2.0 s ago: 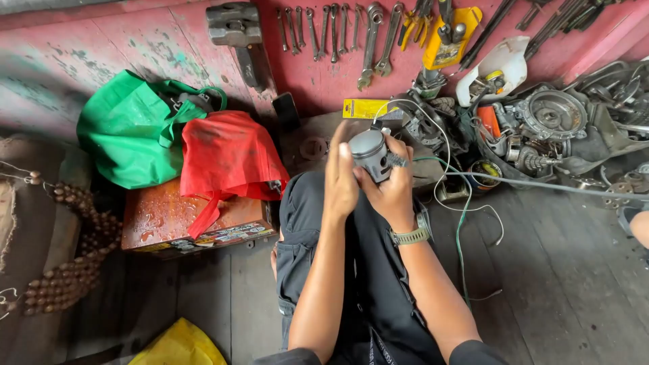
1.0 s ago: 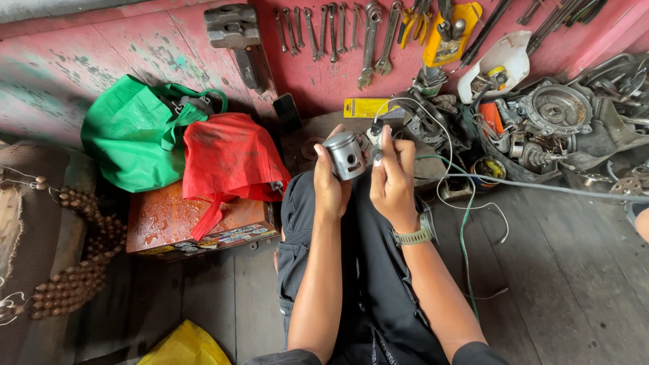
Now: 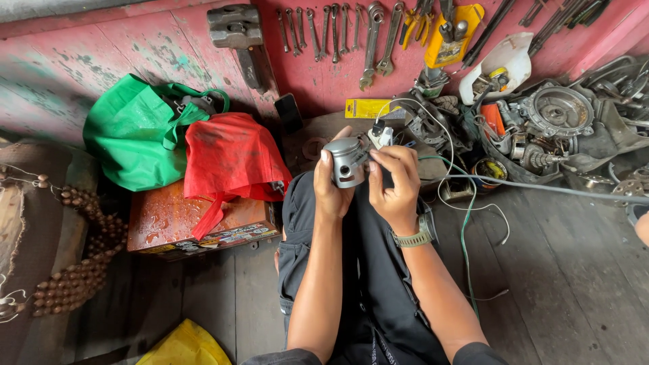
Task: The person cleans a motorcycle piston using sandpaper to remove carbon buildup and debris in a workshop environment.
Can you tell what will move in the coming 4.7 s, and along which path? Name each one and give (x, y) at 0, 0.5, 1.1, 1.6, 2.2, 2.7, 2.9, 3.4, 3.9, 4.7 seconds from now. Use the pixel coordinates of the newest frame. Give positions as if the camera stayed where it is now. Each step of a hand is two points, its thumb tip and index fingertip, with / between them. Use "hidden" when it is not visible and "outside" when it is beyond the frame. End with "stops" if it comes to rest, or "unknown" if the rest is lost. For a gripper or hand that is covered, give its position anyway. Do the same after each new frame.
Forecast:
small folded sandpaper piece: (365, 155) (366, 156) (364, 153) (360, 156) (360, 157) (361, 156) (356, 161) (361, 156) (356, 162) (355, 164)
right hand: (373, 158)/(370, 151) (378, 156)/(375, 149) (375, 155)/(370, 149) (371, 159)/(366, 152) (370, 158)/(363, 150) (373, 156)/(363, 147) (367, 160)/(358, 153) (374, 155)/(362, 148) (366, 160)/(356, 154) (366, 160)/(353, 155)

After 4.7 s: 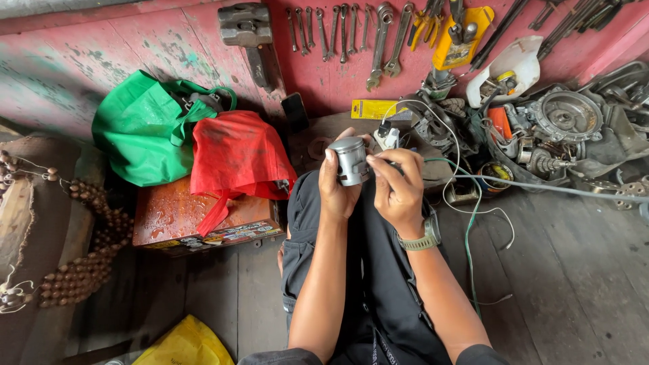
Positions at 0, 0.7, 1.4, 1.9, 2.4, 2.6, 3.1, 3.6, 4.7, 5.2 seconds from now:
right hand: (376, 161)/(363, 156) (382, 159)/(370, 152) (385, 157)/(372, 149) (377, 161)/(370, 156) (386, 155)/(377, 151) (376, 161)/(364, 159) (389, 154)/(377, 149) (377, 162)/(364, 158) (378, 162)/(363, 156) (386, 155)/(374, 149)

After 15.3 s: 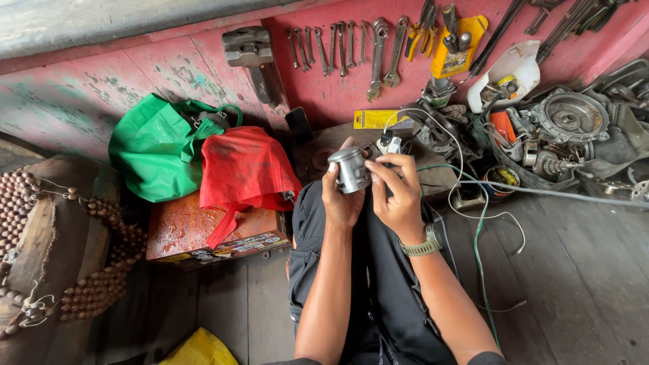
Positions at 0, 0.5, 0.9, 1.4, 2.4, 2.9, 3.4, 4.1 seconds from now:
silver motorcycle piston: (350, 170) (350, 170) (352, 171) (359, 175) (365, 174) (349, 169) (325, 166) (321, 162)
small folded sandpaper piece: (363, 170) (363, 171) (365, 169) (369, 168) (387, 178) (366, 157) (339, 153) (333, 149)
left hand: (333, 167)/(348, 139) (333, 167)/(349, 138) (334, 167)/(351, 138) (345, 168)/(366, 143) (350, 167)/(369, 150) (332, 162)/(355, 148) (308, 162)/(329, 142) (303, 157)/(324, 137)
right hand: (376, 169)/(365, 160) (375, 170)/(364, 161) (377, 168)/(367, 159) (377, 170)/(370, 161) (398, 196)/(397, 177) (447, 323)/(441, 291) (453, 358)/(467, 362) (445, 358)/(466, 364)

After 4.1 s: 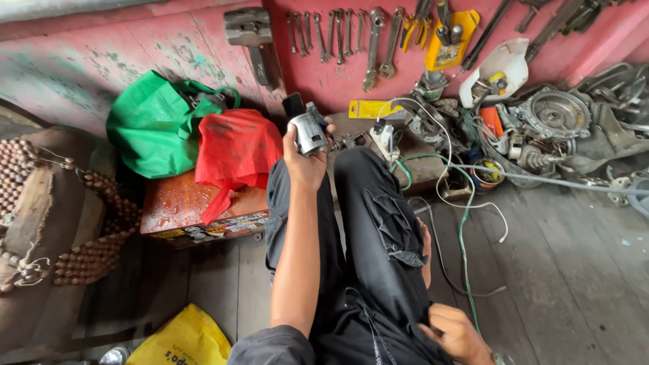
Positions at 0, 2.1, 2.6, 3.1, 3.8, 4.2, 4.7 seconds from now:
left hand: (291, 126)/(313, 110) (277, 122)/(304, 112) (283, 120)/(311, 109) (286, 122)/(315, 112) stops

